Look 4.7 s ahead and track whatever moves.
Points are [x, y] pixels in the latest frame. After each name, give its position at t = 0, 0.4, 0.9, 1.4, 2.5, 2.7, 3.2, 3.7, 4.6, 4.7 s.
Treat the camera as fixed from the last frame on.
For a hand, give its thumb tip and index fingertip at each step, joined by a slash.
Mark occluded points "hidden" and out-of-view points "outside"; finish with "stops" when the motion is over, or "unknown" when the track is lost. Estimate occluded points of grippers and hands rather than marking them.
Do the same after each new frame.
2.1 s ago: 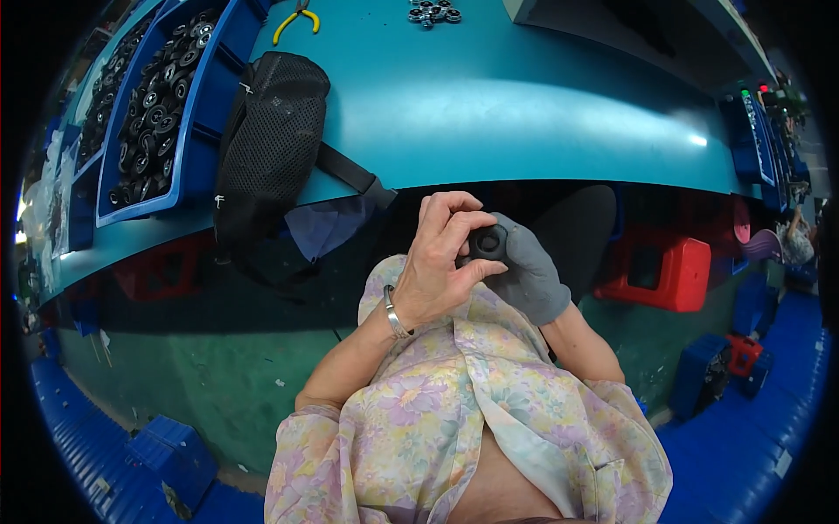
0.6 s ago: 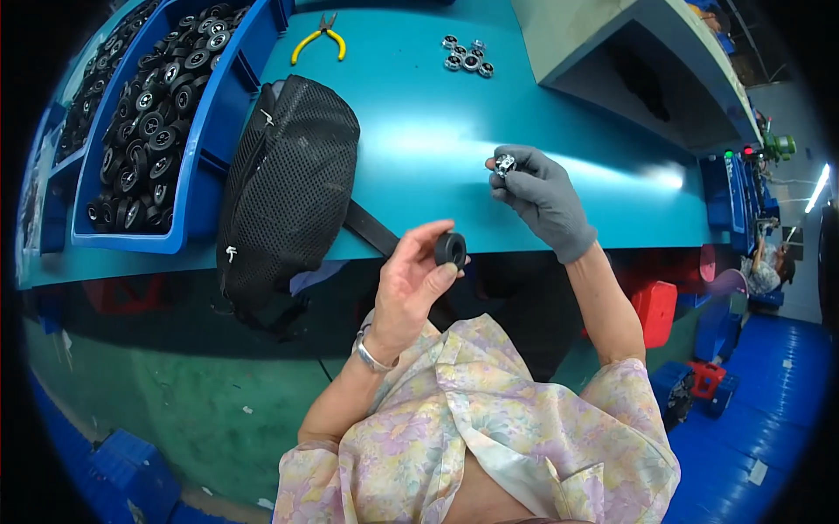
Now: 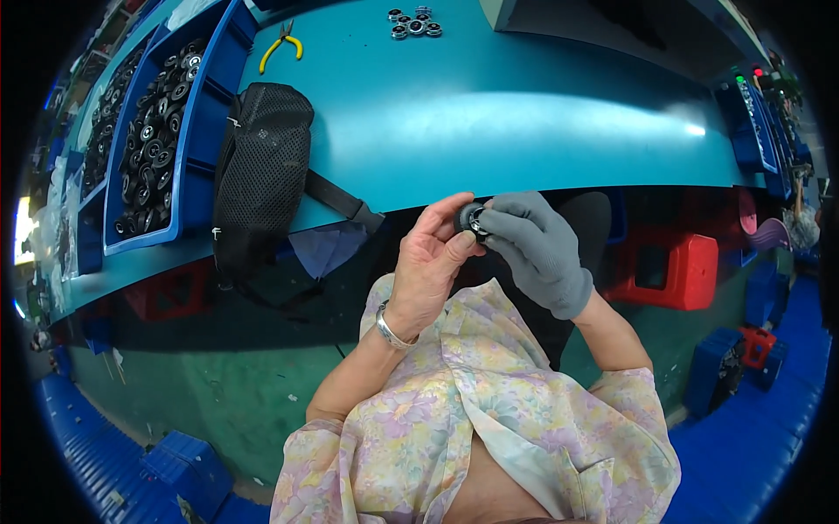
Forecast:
black rubber toy tire: [471, 219] [500, 241] [498, 252] [489, 278] [458, 266] [462, 273] [460, 286] [468, 298] [477, 295] [476, 293]
chrome wheel hub: [478, 223] [523, 243] [524, 256] [501, 285] [464, 270] [468, 277] [466, 291] [478, 298] [488, 300] [487, 296]
left hand: [473, 236]/[471, 196] [500, 257]/[499, 216] [503, 267]/[500, 225] [483, 297]/[485, 256] [451, 269]/[452, 255] [454, 278]/[457, 263] [454, 290]/[454, 282] [460, 295]/[464, 297] [472, 299]/[472, 296] [472, 297]/[472, 296]
right hand: [490, 238]/[488, 220] [510, 254]/[521, 240] [504, 275]/[516, 253] [492, 293]/[494, 266] [467, 276]/[466, 258] [467, 281]/[467, 267] [466, 293]/[466, 285] [468, 318]/[464, 282] [476, 320]/[476, 278] [474, 320]/[478, 277]

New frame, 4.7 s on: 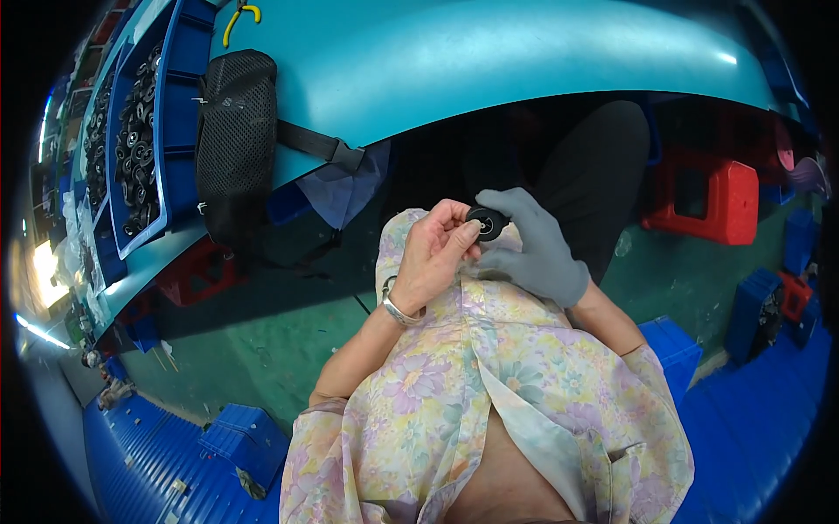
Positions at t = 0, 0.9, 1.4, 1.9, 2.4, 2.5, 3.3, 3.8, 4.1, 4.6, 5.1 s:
black rubber toy tire: [484, 223] [490, 238] [489, 238] [486, 237] [485, 240] [488, 243] [486, 229] [479, 224] [484, 238] [453, 216] [208, 228]
chrome wheel hub: [484, 225] [489, 239] [488, 238] [484, 237] [483, 240] [486, 243] [486, 230] [479, 224] [484, 238] [460, 223] [208, 228]
left hand: [480, 228]/[481, 227] [478, 227]/[477, 242] [476, 227]/[471, 248] [472, 226]/[475, 253] [476, 229]/[487, 254] [471, 228]/[478, 255] [467, 224]/[474, 237] [463, 234]/[476, 193] [459, 244]/[485, 205] [453, 239]/[444, 194] [186, 252]/[193, 197]
right hand: [485, 254]/[482, 204] [482, 263]/[482, 219] [477, 265]/[483, 211] [481, 270]/[479, 222] [484, 276]/[476, 228] [477, 272]/[476, 223] [479, 260]/[477, 208] [500, 246]/[491, 227] [481, 265]/[479, 203] [506, 233]/[506, 178] [502, 212]/[490, 190]

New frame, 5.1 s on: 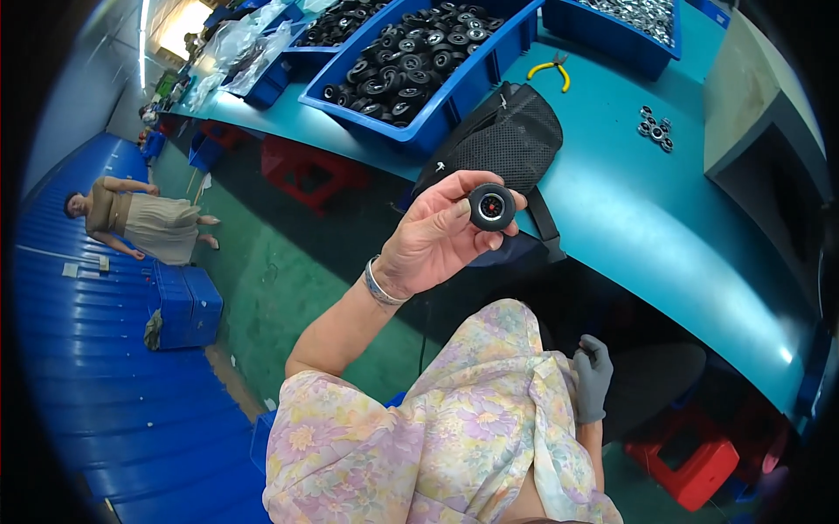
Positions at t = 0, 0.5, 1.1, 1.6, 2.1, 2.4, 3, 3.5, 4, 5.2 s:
black rubber toy tire: [490, 207] [432, 93] hidden hidden hidden hidden hidden hidden hidden hidden
chrome wheel hub: [490, 207] [437, 94] hidden hidden hidden hidden hidden hidden hidden hidden
black rubber toy tire: hidden hidden hidden hidden hidden hidden [724, 245] [638, 312] [631, 318] [616, 317]
left hand: [461, 199]/[497, 177] [434, 94]/[432, 82] [539, 101]/[542, 75] [623, 280]/[638, 265] [620, 286]/[636, 263] [622, 290]/[638, 267] [638, 277]/[648, 253] [622, 326]/[627, 315] [616, 331]/[625, 316] [604, 326]/[616, 296]
right hand: [579, 359]/[584, 339] [576, 356]/[578, 341] [568, 360]/[573, 343] [728, 294]/[724, 289] [773, 162]/[775, 154] [765, 153]/[764, 147] [734, 240]/[726, 238] [637, 319]/[640, 304] [632, 328]/[640, 304] [597, 332]/[626, 302]

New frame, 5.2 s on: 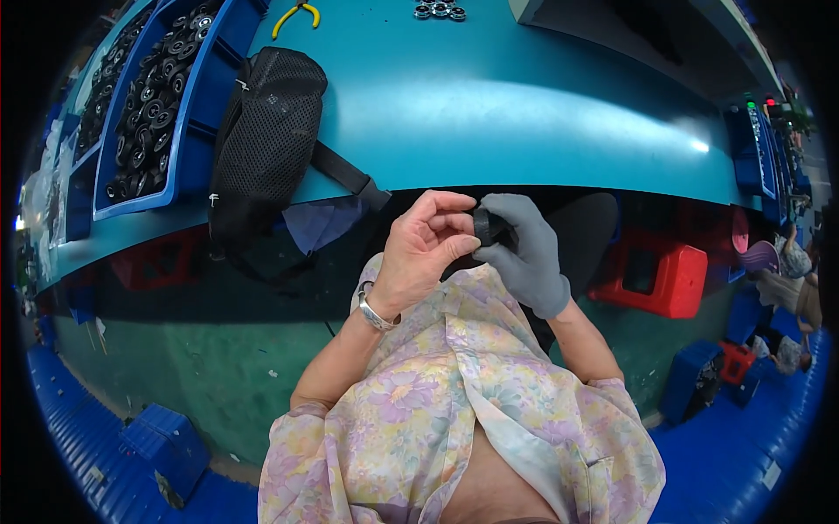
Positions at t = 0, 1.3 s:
black rubber toy tire: [485, 227] [466, 230]
left hand: [477, 244]/[472, 204] [458, 234]/[462, 222]
right hand: [476, 251]/[487, 206] [462, 252]/[461, 210]

